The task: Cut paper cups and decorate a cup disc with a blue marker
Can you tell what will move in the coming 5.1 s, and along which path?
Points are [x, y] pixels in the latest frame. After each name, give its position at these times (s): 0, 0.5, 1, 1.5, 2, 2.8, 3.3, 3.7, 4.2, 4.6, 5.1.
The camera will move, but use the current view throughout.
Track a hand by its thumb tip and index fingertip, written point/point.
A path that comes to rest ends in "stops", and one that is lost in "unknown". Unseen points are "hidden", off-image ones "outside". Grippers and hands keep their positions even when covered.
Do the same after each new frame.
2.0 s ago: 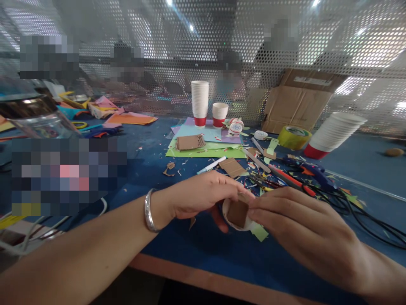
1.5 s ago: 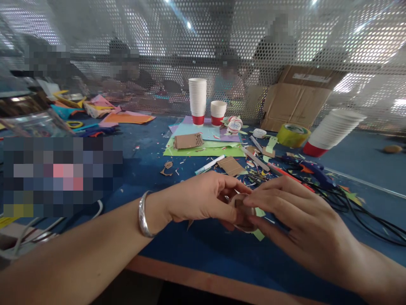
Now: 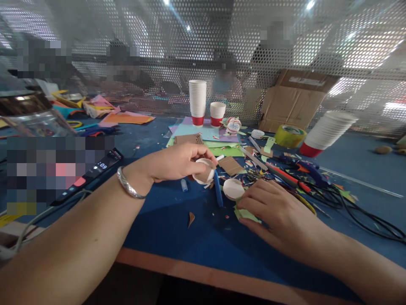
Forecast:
white paper cup disc with brown cardboard insert: [204, 171] [200, 185] [193, 179] hidden hidden hidden hidden hidden hidden hidden hidden
wide light green paper strip: [244, 210] [244, 210] [242, 206] [247, 180] [239, 160] [233, 160] [233, 161] [233, 160] [231, 159] [233, 159] [235, 162]
small metal snips: hidden hidden hidden hidden [280, 180] [272, 179] [274, 175] [269, 170] [263, 170] [255, 172] [254, 173]
left hand: [209, 171]/[218, 167] [215, 178]/[216, 176] [238, 209]/[246, 202] [239, 181]/[236, 178] [239, 167]/[229, 165] [236, 167]/[234, 165] [238, 168]/[235, 169] [238, 166]/[237, 165] [237, 164]/[241, 162] [239, 167]/[247, 161] [242, 169]/[253, 163]
right hand: [244, 217]/[242, 217] [258, 197]/[251, 199] [262, 190]/[256, 193] [272, 181]/[269, 184] [280, 193]/[286, 194] [280, 180]/[284, 183] [274, 180]/[274, 185] [272, 171]/[273, 178] [269, 166]/[261, 167] [263, 175]/[254, 184] [261, 178]/[250, 183]

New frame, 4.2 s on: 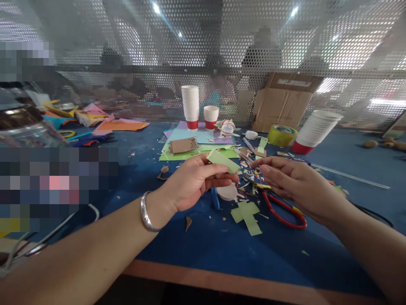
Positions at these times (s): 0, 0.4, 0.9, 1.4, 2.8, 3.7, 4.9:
wide light green paper strip: [223, 162] [225, 162] [226, 165] [227, 165] [231, 177] [233, 184] [229, 173]
small metal snips: [255, 171] [247, 174] [246, 175] [245, 174] [245, 178] [244, 180] [247, 173]
left hand: [230, 167]/[233, 165] [232, 169]/[239, 163] [234, 171]/[245, 165] [233, 172]/[240, 169] [238, 183]/[243, 185] [239, 191]/[243, 189] [233, 167]/[224, 172]
right hand: [260, 167]/[254, 168] [254, 176]/[248, 185] [252, 179]/[243, 184] [252, 179]/[246, 187] [250, 184]/[248, 195] [248, 188]/[246, 197] [254, 178]/[250, 190]

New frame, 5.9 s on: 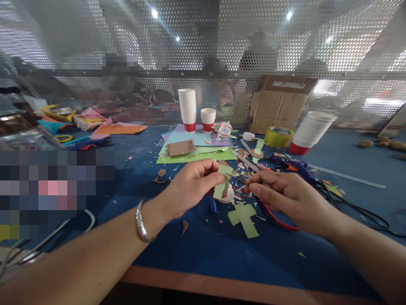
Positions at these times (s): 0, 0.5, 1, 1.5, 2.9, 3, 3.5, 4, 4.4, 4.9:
wide light green paper strip: [222, 182] [229, 181] [226, 168] [242, 183] [230, 184] [229, 184] [224, 177] [227, 171] [229, 172] [216, 171]
left hand: [227, 176]/[222, 182] [234, 177]/[229, 185] [227, 165]/[221, 172] [243, 179]/[240, 192] [238, 177]/[234, 185] [239, 177]/[235, 184] [234, 172]/[228, 181] [233, 172]/[227, 179] [235, 174]/[227, 183] [230, 171]/[226, 177]
right hand: [248, 185]/[248, 197] [249, 181]/[247, 192] [252, 179]/[247, 190] [251, 180]/[247, 192] [252, 180]/[247, 189] [252, 179]/[247, 189] [252, 177]/[247, 188] [252, 176]/[247, 189] stops

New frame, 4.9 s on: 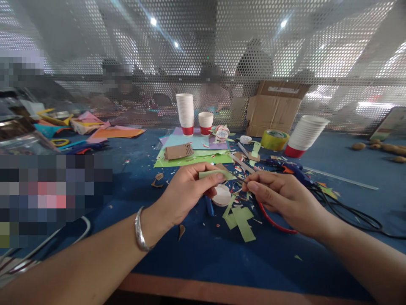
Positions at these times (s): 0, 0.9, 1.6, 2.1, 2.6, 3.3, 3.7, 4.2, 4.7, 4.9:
wide light green paper strip: [213, 175] [211, 171] [213, 170] [213, 172] [222, 173] [227, 180] [211, 166] [219, 171] [224, 172] [224, 167]
small metal snips: [240, 179] [240, 180] [239, 181] [239, 181] [239, 179] [240, 180] [240, 179] [245, 192] stops
left hand: [227, 175]/[223, 181] [226, 174]/[224, 179] [227, 176]/[224, 182] [227, 177]/[225, 184] [225, 175]/[220, 177] [232, 181]/[228, 186] [219, 171]/[211, 173] [227, 178]/[214, 180] [233, 177]/[219, 183] [235, 173]/[222, 177]
right hand: [247, 183]/[243, 195] [246, 183]/[244, 197] [245, 185]/[244, 197] [245, 185]/[245, 199] [244, 185]/[242, 191] [247, 185]/[244, 191] [246, 186]/[248, 188] [248, 195]/[255, 197] [248, 202]/[257, 202] [248, 204]/[257, 203]

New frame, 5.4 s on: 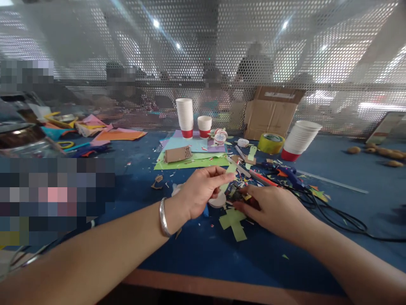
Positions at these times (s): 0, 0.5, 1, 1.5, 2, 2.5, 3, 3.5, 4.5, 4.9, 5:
wide light green paper strip: [228, 175] [234, 191] [222, 237] [215, 240] [215, 240] [215, 240] [215, 240] [215, 240] [221, 240] stops
blue marker: [206, 210] [206, 210] [206, 210] [206, 210] [203, 194] [201, 181] [213, 177] [261, 181] [245, 209] [240, 215] [239, 215]
thin light green paper sliver: hidden [239, 185] [237, 194] [236, 195] [235, 195] [235, 195] [237, 195] [240, 192] [237, 195] stops
left hand: [240, 176]/[226, 180] [247, 193]/[237, 197] [232, 244]/[222, 228] [216, 219]/[209, 216] [205, 211]/[202, 215] [200, 205]/[204, 204] [204, 192]/[198, 192] [234, 190]/[228, 195] [219, 251]/[215, 238] [221, 250]/[219, 239] [222, 251]/[219, 239]
right hand: [239, 200]/[247, 202] [240, 184]/[244, 193] [245, 187]/[246, 193] [243, 193]/[246, 200] [242, 195]/[243, 202] [240, 199]/[240, 205] [241, 197]/[235, 193] [248, 184]/[247, 189] [239, 218]/[242, 225] [235, 225]/[238, 231] [235, 225]/[238, 232]

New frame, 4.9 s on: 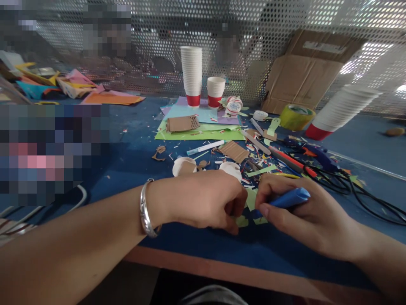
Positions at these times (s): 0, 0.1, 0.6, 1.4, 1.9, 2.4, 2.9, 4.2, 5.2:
blue marker: [287, 200] [287, 200] [285, 203] [286, 207] [284, 206] [283, 204] [283, 205] [283, 208] [273, 180]
right hand: [259, 207]/[264, 216] [259, 208]/[263, 216] [259, 209]/[262, 217] [258, 210]/[264, 221] [257, 211]/[264, 221] [256, 208]/[263, 219] [255, 210]/[261, 218] [255, 214]/[263, 223] [264, 182]/[255, 175]

